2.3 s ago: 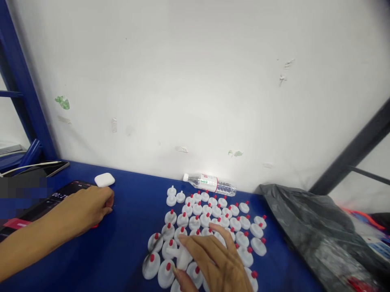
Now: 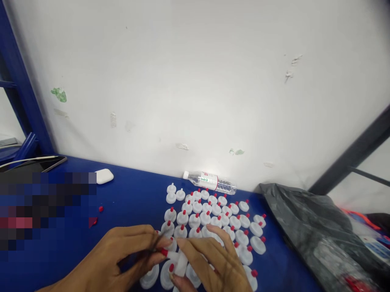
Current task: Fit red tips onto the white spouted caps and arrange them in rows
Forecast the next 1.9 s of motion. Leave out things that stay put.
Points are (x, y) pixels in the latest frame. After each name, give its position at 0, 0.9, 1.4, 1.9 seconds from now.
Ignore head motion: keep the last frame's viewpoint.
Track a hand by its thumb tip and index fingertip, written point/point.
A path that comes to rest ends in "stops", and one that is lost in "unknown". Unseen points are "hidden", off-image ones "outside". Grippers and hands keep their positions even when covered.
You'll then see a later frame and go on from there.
white spouted cap: hidden (169, 237) (157, 221) (160, 227)
small red tip: hidden hidden (156, 212) (161, 219)

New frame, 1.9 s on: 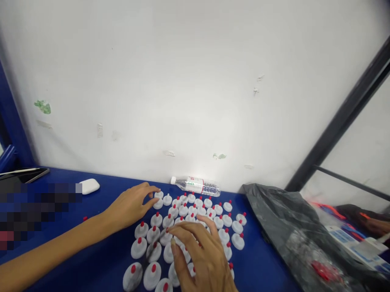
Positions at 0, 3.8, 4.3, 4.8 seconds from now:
white spouted cap: (158, 204) (142, 199) (147, 212) (146, 217)
small red tip: (85, 218) (134, 199) (140, 210) (147, 211)
left hand: (156, 198)/(159, 196) (134, 201)/(138, 198) (139, 211)/(144, 210) (142, 211)/(144, 215)
right hand: (188, 237)/(168, 232) (180, 241)/(169, 224) unknown

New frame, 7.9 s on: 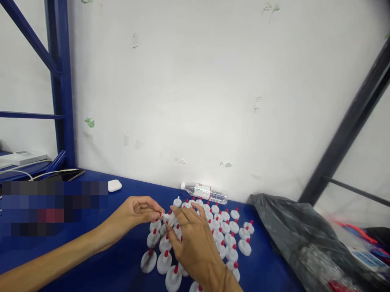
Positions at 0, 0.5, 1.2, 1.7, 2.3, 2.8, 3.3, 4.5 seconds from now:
white spouted cap: (171, 220) (168, 221) (162, 229) (209, 199) (229, 206) (233, 213) (231, 215) hidden
small red tip: (161, 215) (160, 215) (188, 202) (205, 194) (228, 200) (232, 208) hidden hidden
left hand: (161, 215)/(159, 214) (160, 215)/(161, 221) (159, 221)/(148, 239) (145, 211)/(141, 211) (141, 211)/(137, 218) (146, 208)/(144, 213) (147, 211)/(148, 215) (147, 211)/(149, 217)
right hand: (171, 223)/(167, 207) (169, 225)/(165, 210) (170, 230)/(159, 213) (209, 194)/(204, 193) (228, 201)/(230, 202) (228, 211)/(233, 209) (228, 211)/(232, 210) (217, 210)/(218, 213)

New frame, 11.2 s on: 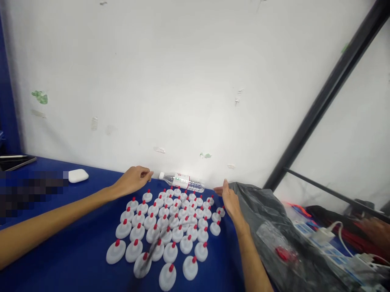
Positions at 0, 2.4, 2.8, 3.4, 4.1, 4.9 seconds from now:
small red tip: (134, 199) hidden (133, 203) (128, 204) stops
right hand: (213, 182)/(214, 188) (178, 193)/(179, 193) (177, 193)/(179, 194) (179, 189)/(178, 189) (176, 193)/(178, 196) (178, 192)/(179, 195)

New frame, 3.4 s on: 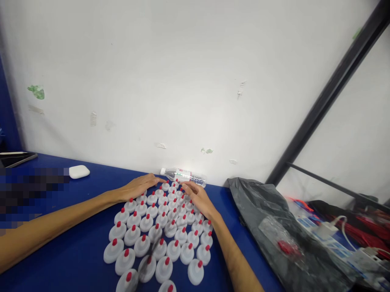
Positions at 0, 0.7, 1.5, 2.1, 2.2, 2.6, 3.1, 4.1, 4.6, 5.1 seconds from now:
right hand: (181, 185)/(179, 185) (178, 189)/(179, 192) (179, 187)/(180, 191) (178, 188)/(177, 192) stops

